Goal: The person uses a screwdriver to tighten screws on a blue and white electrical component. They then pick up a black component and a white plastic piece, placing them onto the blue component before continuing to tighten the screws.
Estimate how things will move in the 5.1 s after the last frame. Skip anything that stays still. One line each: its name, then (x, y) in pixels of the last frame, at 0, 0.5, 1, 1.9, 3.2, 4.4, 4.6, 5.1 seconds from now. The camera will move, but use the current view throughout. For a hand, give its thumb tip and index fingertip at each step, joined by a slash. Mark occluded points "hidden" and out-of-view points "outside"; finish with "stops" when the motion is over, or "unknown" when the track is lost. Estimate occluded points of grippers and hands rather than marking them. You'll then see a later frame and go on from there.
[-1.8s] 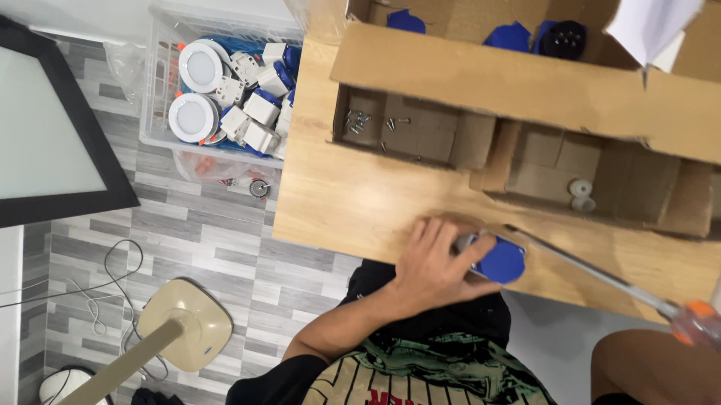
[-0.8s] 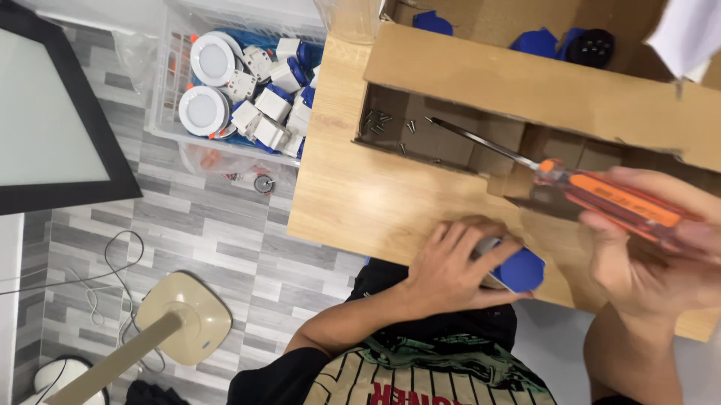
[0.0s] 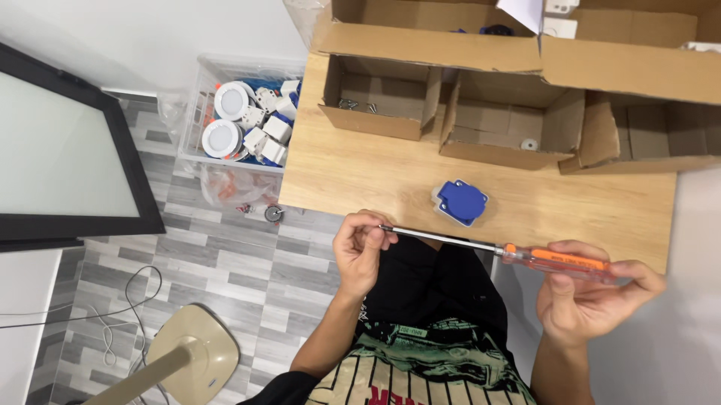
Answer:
orange-handled screwdriver: (516, 254) (552, 273) (569, 290) (599, 234) (557, 214) (561, 234) (558, 227) (550, 234)
white socket box with blue lid: (461, 201) (461, 201) (461, 201) (454, 208) (451, 217) stops
small metal screw: (383, 227) (420, 246) (435, 258) (478, 219) (479, 210) stops
left hand: (378, 228)/(378, 224) (419, 250)/(415, 245) (433, 263)/(432, 259) (465, 232)/(454, 181) (458, 241)/(463, 193) stops
right hand: (561, 273)/(617, 272) (606, 297)/(663, 286) (629, 319)/(691, 303) (636, 256)/(719, 215) (512, 242)/(598, 179) (563, 254)/(567, 209) (525, 242)/(580, 186) (556, 257)/(551, 204)

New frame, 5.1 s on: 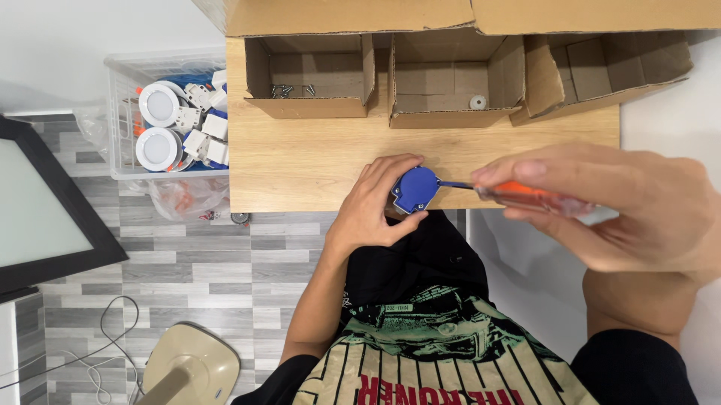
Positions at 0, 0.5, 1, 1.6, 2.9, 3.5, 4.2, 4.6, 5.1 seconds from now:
orange-handled screwdriver: (513, 194) (518, 181) (516, 178) (517, 178) (515, 184) (504, 187) (503, 181) (505, 184) (491, 181)
right hand: (522, 216)/(508, 163) (522, 196)/(532, 134) (493, 208)/(537, 128) (479, 215)/(534, 133) (495, 219)/(537, 153) (457, 206)/(537, 175) (471, 211)/(518, 145) (523, 199)/(514, 162) (448, 193)/(495, 144)

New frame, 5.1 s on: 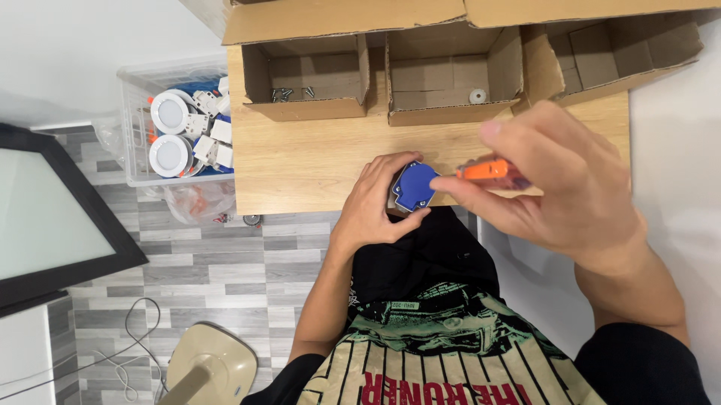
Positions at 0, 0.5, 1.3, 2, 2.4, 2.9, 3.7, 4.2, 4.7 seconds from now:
orange-handled screwdriver: (482, 172) (471, 161) (616, 146) (488, 156) (503, 159) (475, 143) stops
white socket box with blue lid: (413, 187) (414, 188) (417, 186) (406, 190) (479, 145) outside outside outside outside
small metal screw: hidden hidden (440, 183) (427, 188) hidden hidden hidden hidden hidden
left hand: (428, 211)/(419, 157) (431, 210)/(422, 159) (422, 209)/(424, 157) (425, 212)/(413, 159) (453, 186)/(483, 136) (482, 25)/(532, 53) (479, 69)/outside outside (497, 66)/outside
right hand: (442, 186)/(485, 134) (448, 171)/(460, 127) (607, 139)/outside (501, 172)/(531, 157) (489, 165)/(500, 154) (600, 181)/(588, 83) (508, 26)/outside (572, 63)/outside (526, 23)/outside

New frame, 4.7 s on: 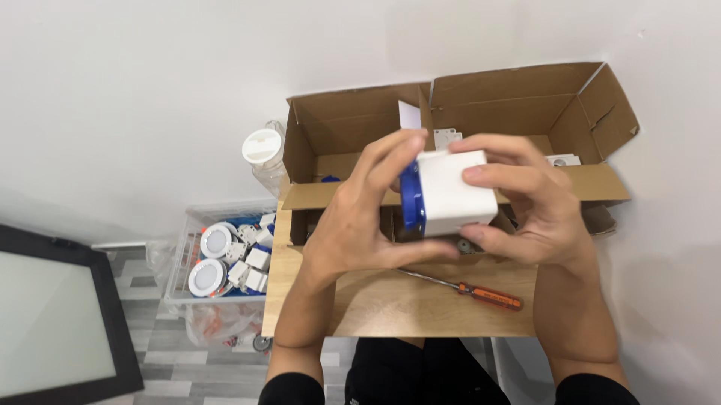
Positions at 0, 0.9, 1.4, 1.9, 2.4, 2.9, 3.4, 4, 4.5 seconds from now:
white socket box with blue lid: (448, 194) (448, 185) (454, 186) (440, 173) (452, 194) (439, 186) (452, 193) stops
left hand: (450, 247)/(418, 147) (420, 198)/(446, 175) (442, 215)/(430, 152) (430, 211)/(413, 137) (438, 225)/(434, 168) (435, 216)/(424, 164) (447, 244)/(431, 154) (441, 215)/(443, 193) (454, 271)/(441, 181)
right hand: (464, 227)/(470, 178) (473, 237)/(463, 138) (451, 229)/(474, 140) (448, 215)/(473, 159) (451, 237)/(467, 156) (448, 262)/(455, 135) (459, 244)/(473, 161) (489, 254)/(486, 128) (462, 239)/(477, 166)

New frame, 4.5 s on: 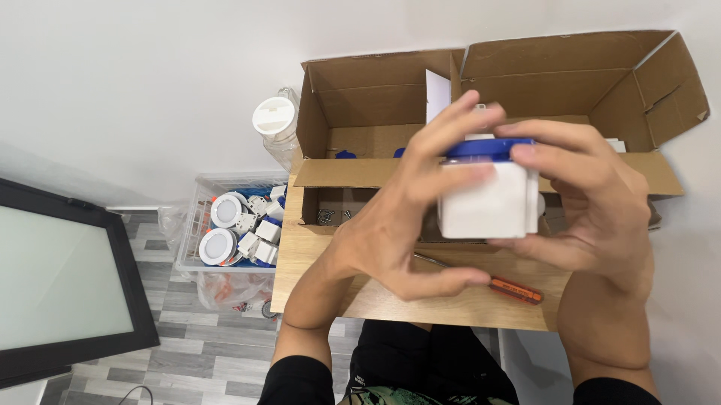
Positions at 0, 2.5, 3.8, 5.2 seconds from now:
white socket box with blue lid: (488, 189) (261, 207) hidden hidden
blue socket cover with black core: (345, 154) (345, 154) (345, 154) (382, 230)
left hand: (487, 275)/(485, 174) (273, 211)/(242, 212) (402, 137)/(401, 132) (413, 251)/(396, 207)
right hand: (494, 236)/(522, 154) (523, 354)/(479, 311) (593, 214)/(601, 174) (581, 221)/(595, 168)

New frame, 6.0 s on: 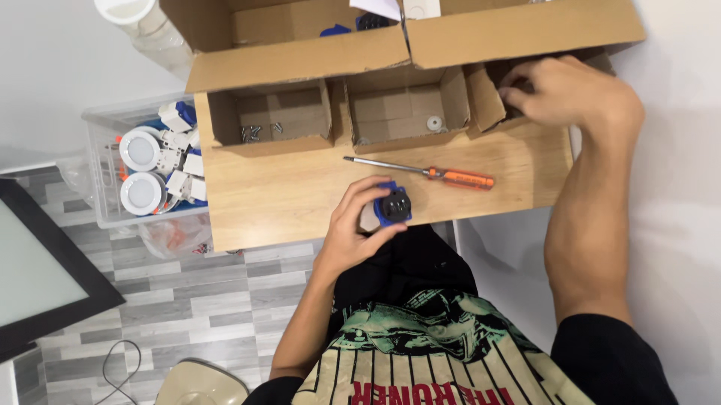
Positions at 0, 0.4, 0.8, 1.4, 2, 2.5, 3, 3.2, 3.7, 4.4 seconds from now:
black gasket ring: hidden hidden hidden (449, 231) (395, 253) (391, 222) (385, 205) stops
left hand: (404, 228)/(390, 191) (401, 232)/(395, 199) (400, 235)/(389, 196) (381, 259)/(366, 228) (373, 250)/(376, 256) (374, 226)/(379, 229) (373, 212)/(378, 217) stops
right hand: (511, 95)/(503, 92) (505, 90)/(506, 84) (528, 77)/(528, 77) (463, 235)/(470, 232) (415, 261)/(415, 258) (407, 226)/(405, 231) (404, 212)/(401, 214) (403, 211)/(399, 213) (403, 212)/(397, 213) (398, 205)/(393, 211)

